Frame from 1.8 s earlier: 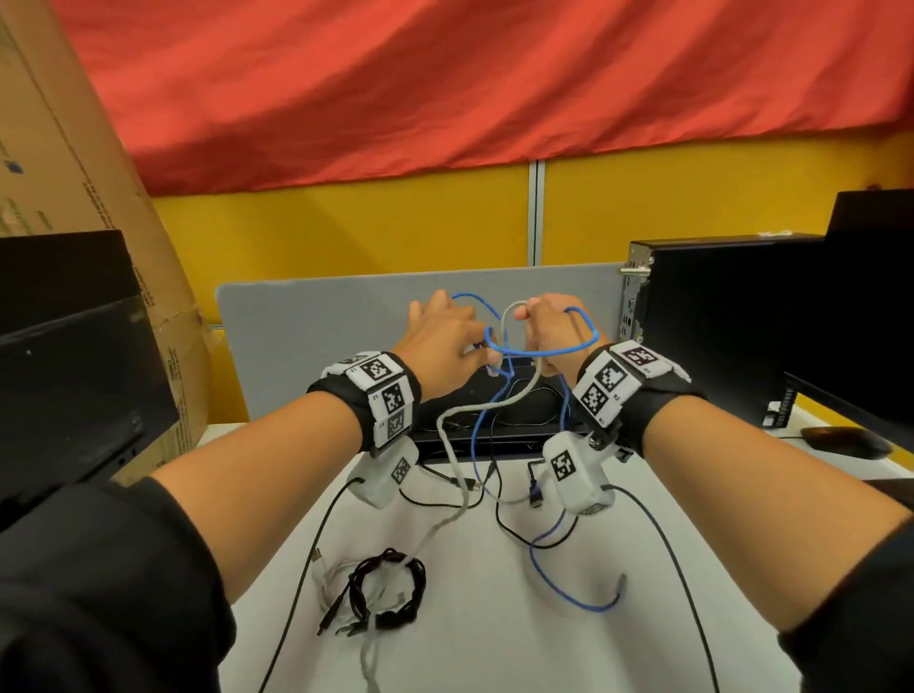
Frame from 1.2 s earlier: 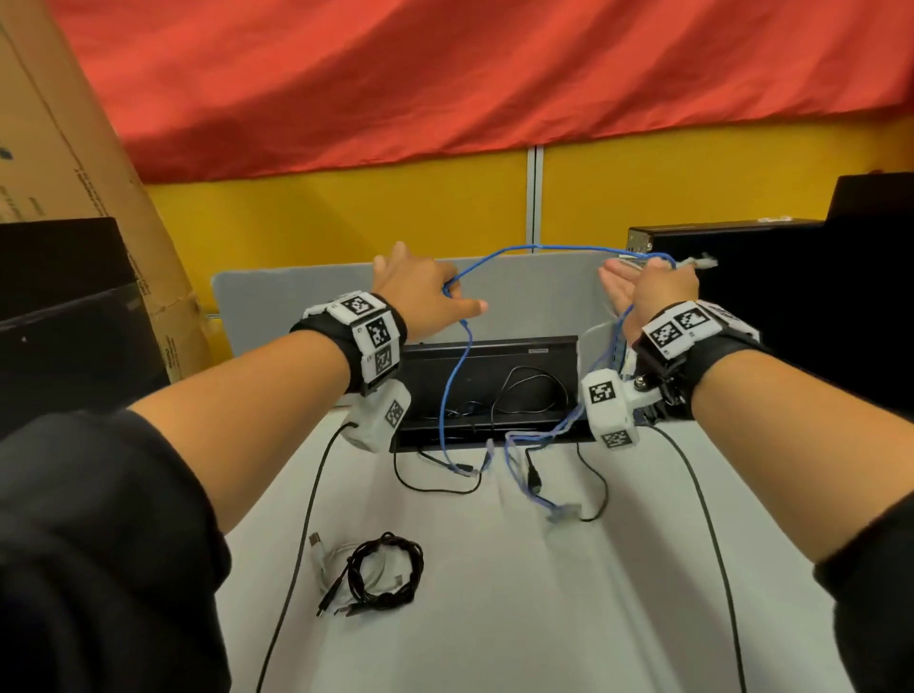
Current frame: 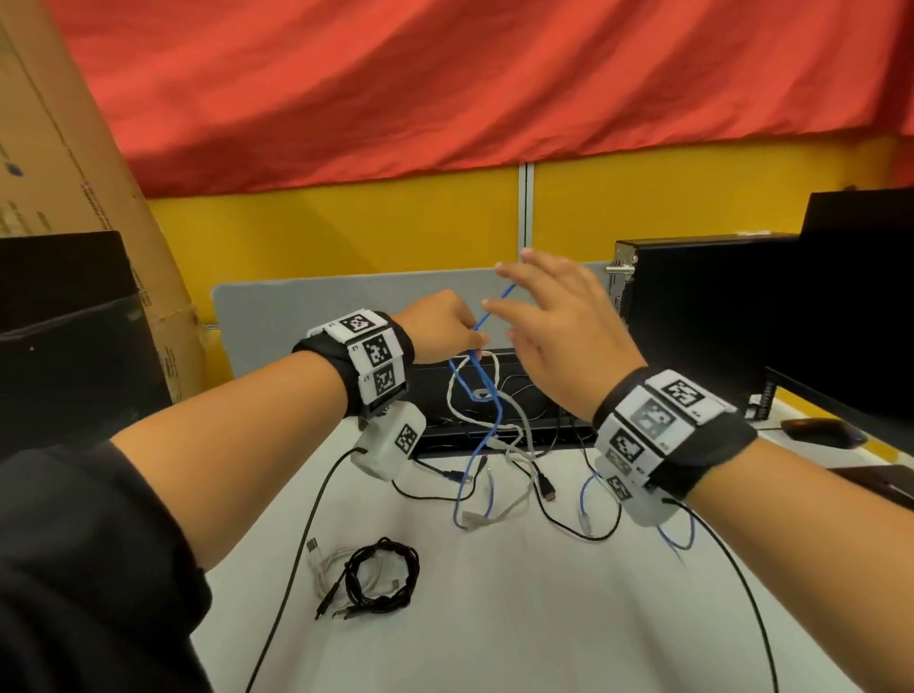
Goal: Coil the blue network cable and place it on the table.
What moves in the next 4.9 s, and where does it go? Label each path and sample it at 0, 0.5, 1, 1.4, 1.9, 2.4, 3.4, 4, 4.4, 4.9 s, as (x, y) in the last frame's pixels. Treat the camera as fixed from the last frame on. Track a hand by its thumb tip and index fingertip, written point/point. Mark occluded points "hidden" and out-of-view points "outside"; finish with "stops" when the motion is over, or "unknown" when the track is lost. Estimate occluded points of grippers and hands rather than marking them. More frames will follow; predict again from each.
blue network cable: (483, 374) (532, 369) (537, 358) (513, 397) (528, 396) (568, 357) (561, 312) (547, 320) (554, 330) (637, 284)
grey network cable: (507, 421) (511, 442) (435, 617) stops
left hand: (486, 334)/(467, 355) (515, 339)/(497, 344) (405, 306)/(417, 318) (440, 323)/(452, 327) (509, 312)/(511, 322) (442, 330)/(440, 343) (442, 309)/(424, 319) (387, 294)/(400, 311) (420, 292)/(397, 310) (591, 317)/(574, 324)
right hand: (515, 328)/(493, 302) (522, 367)/(530, 382) (605, 364)/(608, 383) (570, 404)/(576, 427) (543, 345)/(538, 341) (649, 256)/(642, 273) (665, 317)/(703, 361) (657, 347)/(694, 384) (677, 408)/(693, 429) (572, 337)/(581, 291)

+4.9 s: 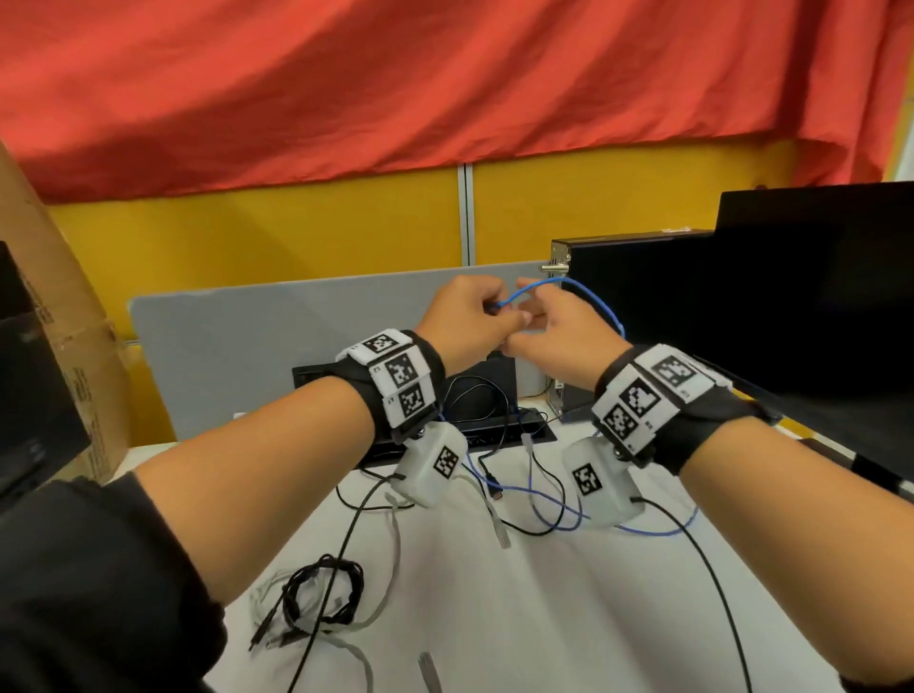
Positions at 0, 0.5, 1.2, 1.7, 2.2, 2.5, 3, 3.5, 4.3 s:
blue network cable: (560, 283) (557, 387) (600, 267) (534, 302) (517, 289) (563, 320) (528, 434) (529, 456) (482, 391)
left hand: (520, 317)/(501, 325) (482, 337)/(465, 346) (374, 324)/(374, 353) (452, 319)/(447, 327) (409, 325)/(400, 339) (337, 348)/(337, 367) (403, 298)/(423, 316) (478, 322)/(505, 323) (472, 396)/(510, 390)
right hand: (501, 338)/(510, 291) (541, 296)/(537, 274) (712, 242)/(685, 254) (531, 355)/(565, 278) (568, 269)/(562, 283) (688, 286)/(683, 303) (623, 423)/(615, 418) (483, 385)/(476, 372) (493, 358)/(505, 370)

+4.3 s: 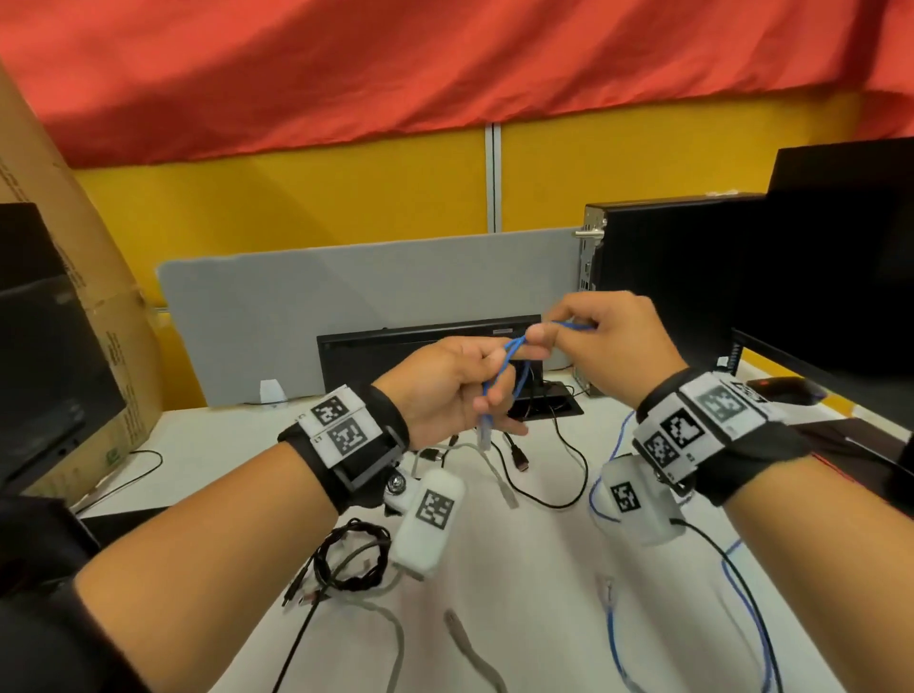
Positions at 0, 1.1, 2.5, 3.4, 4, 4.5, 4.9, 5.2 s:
blue network cable: (517, 357) (510, 408) (515, 414) (466, 348) (520, 364) (520, 377) stops
left hand: (507, 362)/(546, 358) (503, 390)/(545, 389) (515, 392)/(542, 410) (457, 301)/(476, 297) (525, 348)/(538, 374) (499, 331)/(504, 374) (502, 331)/(496, 375) (499, 323)/(498, 371)
right hand: (530, 322)/(541, 337) (525, 344)/(514, 349) (524, 375)/(540, 379) (516, 414)/(537, 429) (551, 322)/(541, 318) (507, 343)/(503, 333) (529, 365)/(513, 372) (532, 363)/(517, 367)

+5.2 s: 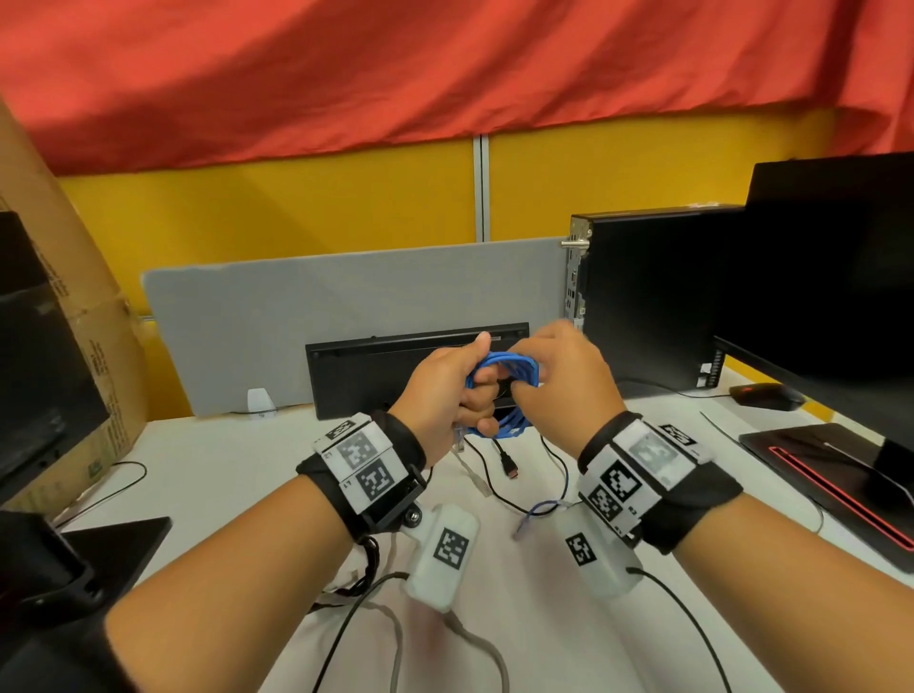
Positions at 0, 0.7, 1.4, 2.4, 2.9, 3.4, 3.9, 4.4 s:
blue network cable: (507, 389) (504, 409) (503, 397) (461, 384) (408, 367) (470, 388) (520, 392) (527, 397)
left hand: (485, 334)/(483, 382) (485, 348)/(479, 390) (479, 351)/(482, 388) (435, 334)/(437, 363) (390, 329)/(389, 358) (442, 338)/(453, 364) (481, 339)/(499, 366) (484, 352)/(507, 379)
right hand: (518, 373)/(503, 377) (494, 402)/(505, 402) (520, 370)/(502, 383) (558, 346)/(564, 361) (579, 333)/(631, 372) (560, 381)/(533, 368) (546, 368)/(536, 361) (533, 380)/(532, 373)

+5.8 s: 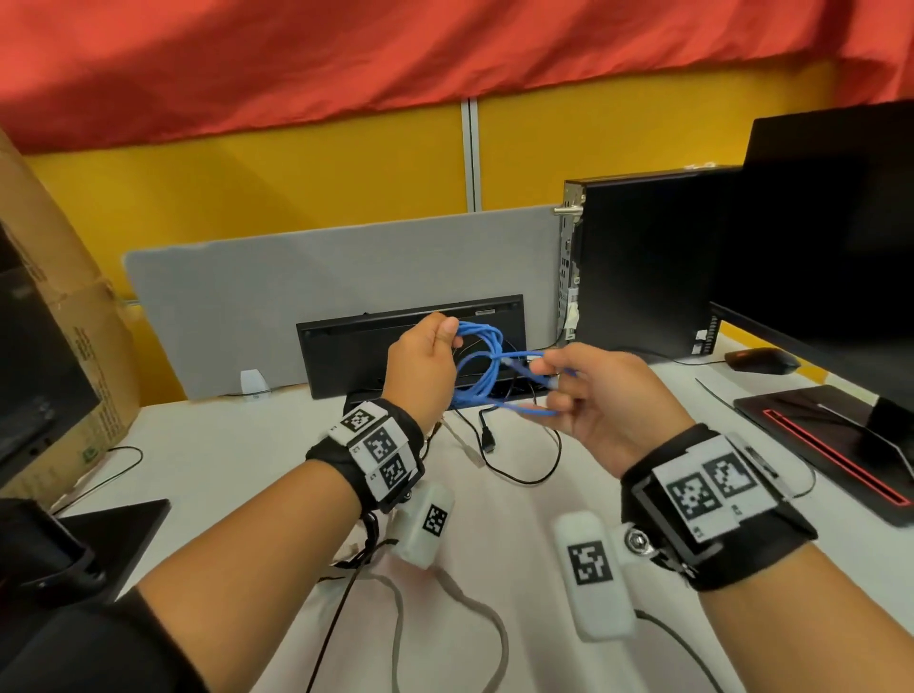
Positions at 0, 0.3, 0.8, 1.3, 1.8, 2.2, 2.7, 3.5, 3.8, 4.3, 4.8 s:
blue network cable: (483, 364) (455, 352) (438, 348) (487, 360) (501, 352) (511, 345) (528, 345) (510, 337) (473, 324) (500, 316) (506, 330)
left hand: (443, 312)/(458, 342) (412, 312)/(432, 339) (392, 306)/(413, 335) (438, 309)/(461, 336) (447, 315)/(478, 339) (463, 311)/(489, 337) (499, 334)/(512, 347) (478, 341)/(484, 338) (453, 336)/(459, 341) (507, 343)/(497, 332) (521, 351)/(535, 360)
right hand: (546, 358)/(532, 367) (565, 341)/(549, 340) (584, 363)/(593, 387) (506, 383)/(499, 384) (528, 375)/(520, 374) (517, 364)/(508, 348) (536, 375)/(526, 322) (565, 325)/(570, 341) (560, 333)/(551, 349) (552, 331)/(560, 372) (528, 326)/(533, 358)

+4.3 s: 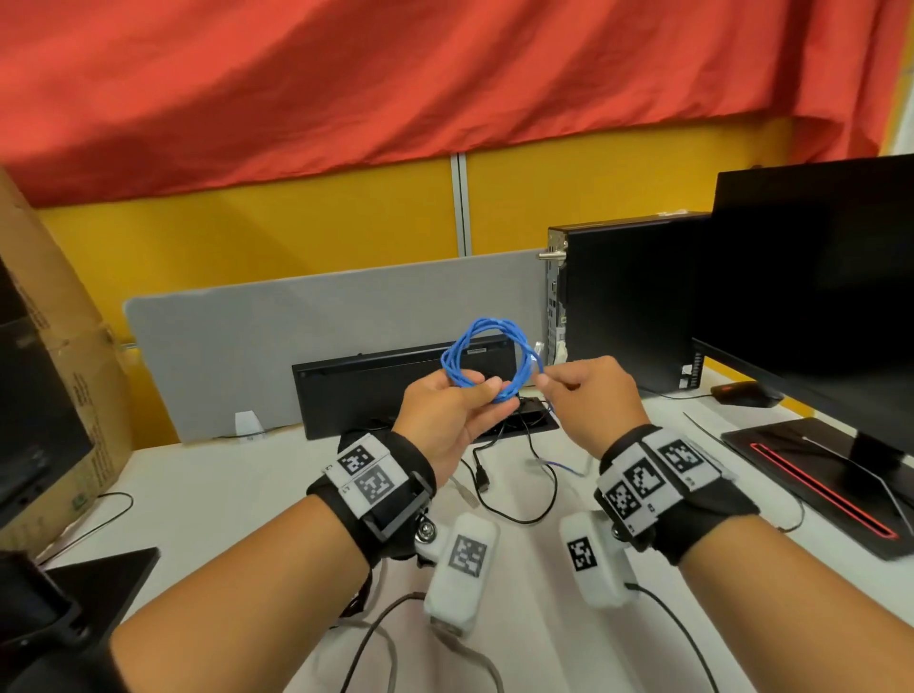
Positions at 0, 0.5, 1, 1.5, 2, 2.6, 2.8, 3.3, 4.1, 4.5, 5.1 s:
blue network cable: (488, 360) (494, 373) (497, 384) (505, 394) (516, 397) (498, 420) (498, 433) (493, 424) (480, 414) (497, 408) (499, 408)
left hand: (495, 385)/(486, 375) (509, 393)/(523, 401) (482, 386)/(507, 416) (493, 398)/(495, 410) (503, 418)/(457, 425) (479, 398)/(503, 386) (492, 404)/(491, 404) (482, 452)/(470, 402) (475, 437)/(457, 390) (511, 441)/(471, 407) (523, 435)/(486, 410)
right hand: (539, 373)/(546, 414) (515, 369)/(520, 399) (516, 377)/(503, 388) (520, 429)/(509, 405) (532, 405)/(537, 419) (515, 411)/(514, 417) (519, 412)/(506, 414) (514, 399)/(513, 418) (516, 387)/(499, 395) (545, 378)/(542, 390) (510, 407)/(501, 415)

